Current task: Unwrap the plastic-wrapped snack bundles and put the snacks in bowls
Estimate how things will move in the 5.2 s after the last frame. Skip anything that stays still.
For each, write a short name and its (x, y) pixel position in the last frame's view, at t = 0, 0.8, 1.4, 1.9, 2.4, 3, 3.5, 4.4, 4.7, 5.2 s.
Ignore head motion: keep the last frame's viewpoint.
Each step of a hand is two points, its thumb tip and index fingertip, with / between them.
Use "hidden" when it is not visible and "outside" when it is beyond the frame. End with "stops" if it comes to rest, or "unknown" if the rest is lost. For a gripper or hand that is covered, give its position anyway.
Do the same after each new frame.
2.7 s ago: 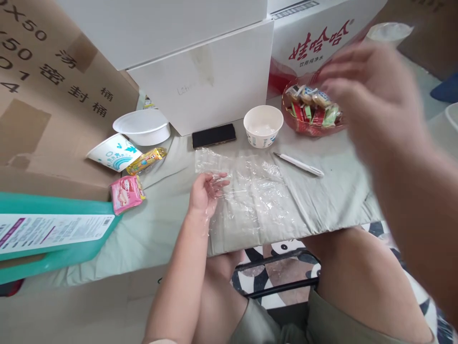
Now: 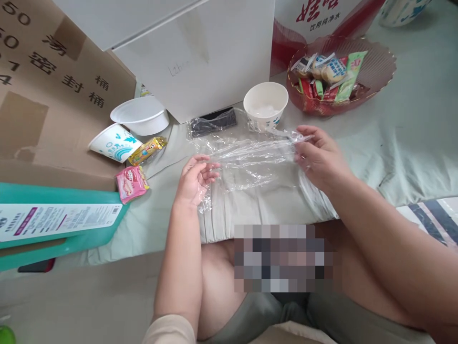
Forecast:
clear plastic wrap sheet: (250, 158) (258, 188) (258, 163) (262, 166) (259, 166) (256, 177) (256, 199) (253, 175) (252, 173) (250, 168)
left hand: (208, 165)/(206, 161) (171, 189)/(176, 188) (210, 171)/(205, 170) (201, 158)/(210, 172) (219, 179)/(213, 164) (207, 184)/(208, 159) (212, 188)/(209, 153) (240, 171)/(220, 142) (242, 174)/(225, 142) (241, 179)/(235, 163)
right hand: (291, 148)/(293, 139) (312, 163)/(303, 167) (302, 143)/(309, 136) (303, 145)/(313, 150) (298, 145)/(312, 142) (316, 138)/(329, 129) (269, 203)/(256, 198) (265, 172)/(258, 176) (268, 178)/(261, 183) (265, 170)/(270, 152)

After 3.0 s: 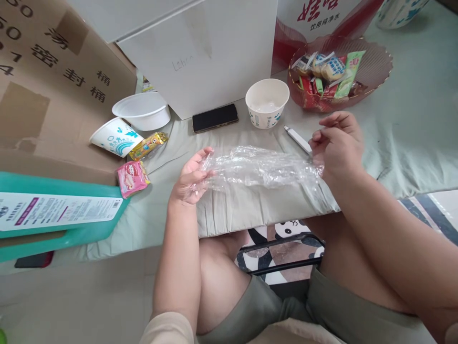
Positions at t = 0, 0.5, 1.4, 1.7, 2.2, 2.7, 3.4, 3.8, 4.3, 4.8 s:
clear plastic wrap sheet: (258, 169) (257, 191) (255, 167) (254, 164) (252, 160) (250, 166) (254, 179) (260, 163) (253, 168) (252, 172)
left hand: (208, 175)/(210, 151) (214, 180)/(211, 146) (242, 163)/(221, 136) (243, 165)/(226, 135) (243, 170)/(236, 156) (240, 168)/(238, 157) (235, 161)/(231, 163) (248, 168)/(242, 166) (246, 166)/(242, 163) (229, 154)/(232, 168)
right hand: (316, 132)/(329, 123) (270, 193)/(257, 189) (266, 163)/(260, 167) (270, 167)/(262, 174) (267, 161)/(272, 144) (268, 165)/(262, 159) (270, 159)/(279, 169) (279, 139)/(279, 152) (261, 162)/(263, 162) (275, 149)/(272, 165)

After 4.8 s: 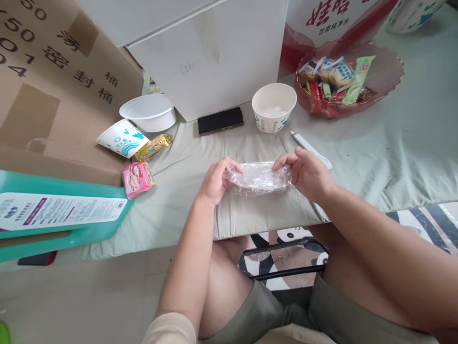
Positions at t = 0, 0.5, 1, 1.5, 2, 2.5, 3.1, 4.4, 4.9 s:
clear plastic wrap sheet: (259, 177) (263, 164) (264, 168) (264, 156) (253, 93) (264, 101) (274, 109) stops
pink and yellow snack bundle: (138, 179) (138, 179) (138, 179) (138, 179) (138, 179) (138, 179) (138, 179) (172, 177) (238, 160)
clear plastic wrap sheet: (138, 179) (138, 179) (138, 179) (138, 179) (138, 179) (138, 179) (138, 179) (172, 177) (238, 160)
left hand: (235, 158)/(238, 172) (239, 163)/(231, 157) (268, 167)/(263, 165) (269, 159)/(257, 158) (254, 103)/(247, 104) (272, 108)/(278, 99) (194, 150)/(196, 143) (186, 187)/(181, 167) (252, 172)/(250, 152)
right hand: (283, 155)/(279, 170) (270, 167)/(279, 168) (269, 170)/(274, 160) (273, 158)/(276, 155) (276, 154)/(273, 152) (281, 147)/(278, 144) (270, 160)/(267, 156) (250, 178)/(247, 174) (255, 171)/(253, 164)

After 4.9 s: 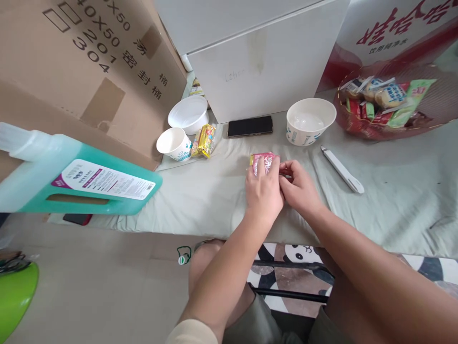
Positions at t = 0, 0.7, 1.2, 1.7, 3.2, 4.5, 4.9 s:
pink and yellow snack bundle: (263, 164) (280, 172) (263, 172) (267, 167) (245, 164) (272, 180) (277, 182)
clear plastic wrap sheet: (263, 164) (280, 171) (264, 172) (267, 169) (245, 164) (275, 174) (278, 175)
white utility knife: (343, 170) (343, 170) (330, 167) (276, 180) (306, 170) (329, 173) (329, 173)
left hand: (274, 179)/(275, 160) (277, 175)/(271, 161) (267, 169)/(251, 155) (267, 170)/(255, 156) (238, 153)/(229, 153) (261, 177)/(260, 165) (256, 167)/(250, 168)
right hand: (278, 179)/(277, 172) (280, 170)/(283, 161) (328, 173)/(335, 174) (269, 178)/(275, 193) (300, 176)/(302, 184) (306, 173)/(304, 172) (318, 169)/(324, 166)

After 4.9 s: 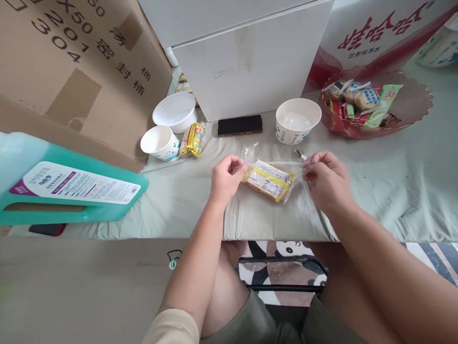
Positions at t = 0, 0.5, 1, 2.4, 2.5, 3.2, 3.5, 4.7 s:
pink and yellow snack bundle: (269, 181) (262, 175) (262, 175) (261, 190) (257, 194) (270, 190) (331, 144) (394, 98)
clear plastic wrap sheet: (270, 174) (259, 170) (253, 172) (247, 182) (248, 180) (247, 180) (261, 176) (264, 179)
left hand: (248, 167)/(243, 168) (232, 156)/(226, 166) (223, 161)/(222, 161) (229, 156)/(227, 167) (233, 157)/(231, 168) (223, 154)/(226, 163) (229, 152)/(228, 164) (266, 216)/(270, 191)
right hand: (307, 167)/(313, 165) (314, 159)/(319, 148) (293, 176)/(287, 177) (279, 201)/(276, 183) (269, 204)/(264, 181) (276, 200)/(275, 184) (328, 163)/(332, 149) (277, 187)/(272, 175)

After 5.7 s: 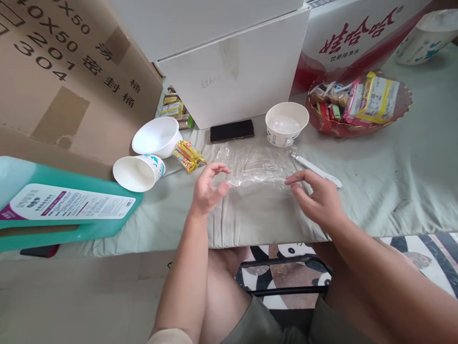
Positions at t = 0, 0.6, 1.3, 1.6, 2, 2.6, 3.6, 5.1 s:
clear plastic wrap sheet: (256, 170) (256, 170) (263, 181) (265, 177) (267, 177) (264, 174) (266, 192) (264, 172)
left hand: (232, 184)/(227, 168) (220, 166)/(216, 173) (227, 175)/(213, 169) (220, 169)/(210, 165) (228, 161)/(222, 160) (253, 177)/(254, 169) (266, 210)/(271, 195) (261, 192)/(262, 185)
right hand: (293, 185)/(289, 186) (289, 187)/(288, 184) (305, 172)/(310, 168) (317, 166)/(316, 161) (265, 207)/(257, 188) (265, 200)/(263, 179) (289, 194)/(277, 187) (289, 180)/(287, 169)

